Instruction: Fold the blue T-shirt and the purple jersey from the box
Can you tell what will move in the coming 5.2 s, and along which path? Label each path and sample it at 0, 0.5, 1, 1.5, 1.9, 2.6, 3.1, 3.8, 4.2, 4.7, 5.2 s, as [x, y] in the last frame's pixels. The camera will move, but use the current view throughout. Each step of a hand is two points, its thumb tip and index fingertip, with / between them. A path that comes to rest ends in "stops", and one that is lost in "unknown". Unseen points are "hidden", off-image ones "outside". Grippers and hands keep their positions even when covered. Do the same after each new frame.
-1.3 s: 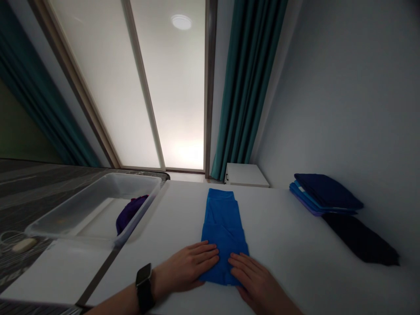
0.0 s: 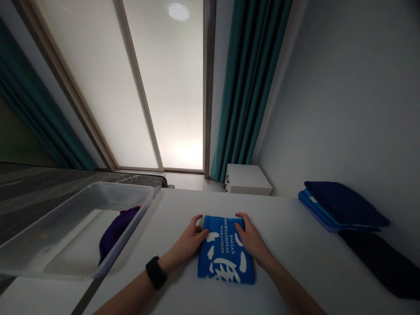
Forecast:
blue T-shirt with white print: [225, 249] [224, 246] [222, 246] [222, 245] [223, 244] [225, 246] [225, 243] [219, 271] [217, 278] stops
left hand: [209, 227]/[205, 217] [206, 235]/[204, 221] [206, 239]/[209, 223] [221, 255]/[221, 230] [204, 219]/[206, 212] [210, 217]/[209, 220] [209, 212]/[207, 219] [208, 225]/[212, 218] [223, 282]/[224, 245] [223, 287]/[222, 245] [205, 271]/[207, 240]
right hand: [238, 222]/[235, 216] [237, 219]/[235, 212] [237, 224]/[233, 209] [223, 237]/[222, 221] [229, 220]/[226, 213] [232, 218]/[234, 221] [231, 216]/[229, 217] [248, 272]/[242, 256] [238, 264]/[224, 241] [220, 259]/[221, 236] [220, 259]/[223, 236]

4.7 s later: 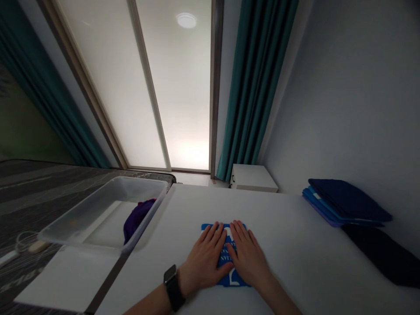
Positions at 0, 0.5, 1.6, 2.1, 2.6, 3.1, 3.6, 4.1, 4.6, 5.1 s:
blue T-shirt with white print: [226, 253] [226, 253] [227, 255] [234, 260] [235, 258] [240, 266] [243, 267] [250, 268] [258, 259] [260, 254]
left hand: [231, 265]/[230, 231] [215, 251]/[217, 226] [204, 253]/[208, 236] [211, 258]/[212, 256] [219, 225]/[216, 229] [239, 224]/[240, 223] [218, 240]/[212, 243] [236, 236]/[230, 237] [251, 231]/[249, 231] [247, 227]/[247, 228]
right hand: [228, 244]/[228, 225] [228, 243]/[230, 225] [242, 228]/[240, 229] [250, 233]/[251, 235] [250, 234]/[252, 235] [267, 263]/[272, 263] [238, 234]/[237, 231] [257, 236]/[261, 239] [267, 227]/[269, 230] [269, 242]/[260, 234]

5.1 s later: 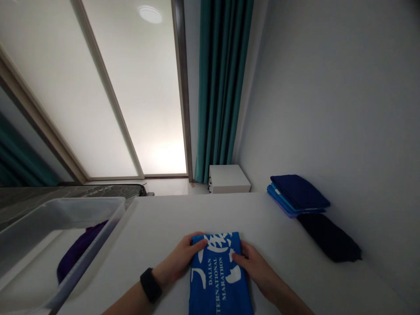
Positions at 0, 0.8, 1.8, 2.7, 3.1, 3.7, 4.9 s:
blue T-shirt with white print: [218, 272] [275, 248] [312, 177] [305, 175] [313, 171] stops
left hand: [209, 241]/[212, 240] [253, 243]/[248, 231] [291, 177]/[285, 175] [285, 173]/[278, 175] [282, 172]/[278, 176] [279, 174]/[277, 177] [279, 169]/[277, 178]
right hand: [230, 253]/[225, 243] [272, 236]/[266, 229] [307, 173]/[301, 170] [299, 177]/[293, 175] [293, 197]/[286, 182] [299, 198]/[291, 184] [306, 200]/[298, 185]

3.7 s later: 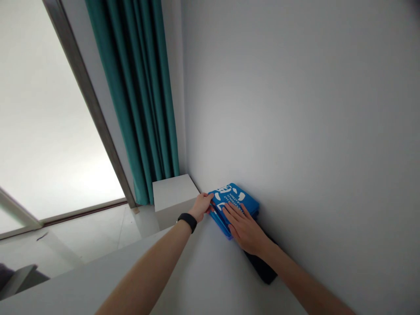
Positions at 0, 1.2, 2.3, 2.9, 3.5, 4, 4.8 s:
left hand: [215, 192]/[214, 196] [212, 188]/[212, 199] [234, 210]/[232, 196] [233, 212]/[227, 194] [213, 202]/[211, 193] unknown
right hand: [232, 223]/[223, 208] [240, 222]/[231, 206] [250, 203]/[240, 194] [227, 195]/[225, 187] [219, 204]/[216, 192] [220, 202]/[215, 192] [224, 200]/[221, 189]

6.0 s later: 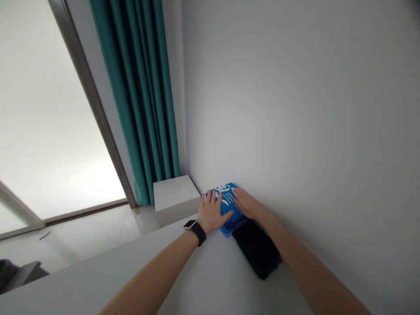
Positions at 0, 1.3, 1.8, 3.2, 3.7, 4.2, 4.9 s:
left hand: [233, 213]/[223, 193] [194, 277]/[195, 249] outside outside unknown
right hand: [232, 200]/[230, 191] [215, 262]/[207, 243] outside/[138, 289] outside outside unknown

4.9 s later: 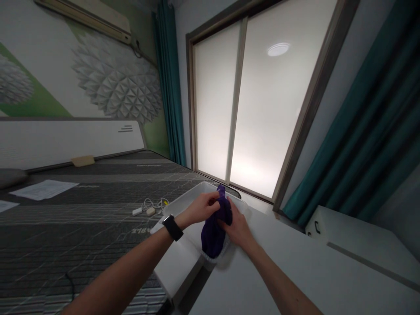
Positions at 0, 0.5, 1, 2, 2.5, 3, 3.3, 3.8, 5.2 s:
purple jersey: [216, 226] [229, 215] [257, 222] outside outside outside outside outside [352, 313]
left hand: [218, 202]/[219, 207] [215, 211]/[218, 213] [259, 201]/[269, 201] outside [296, 256]/[298, 253] outside/[343, 303] [314, 299]/[331, 281] [318, 304]/[318, 273] outside
right hand: [224, 218]/[225, 201] [249, 195]/[248, 199] [276, 218]/[286, 192] outside outside outside/[406, 314] outside outside outside

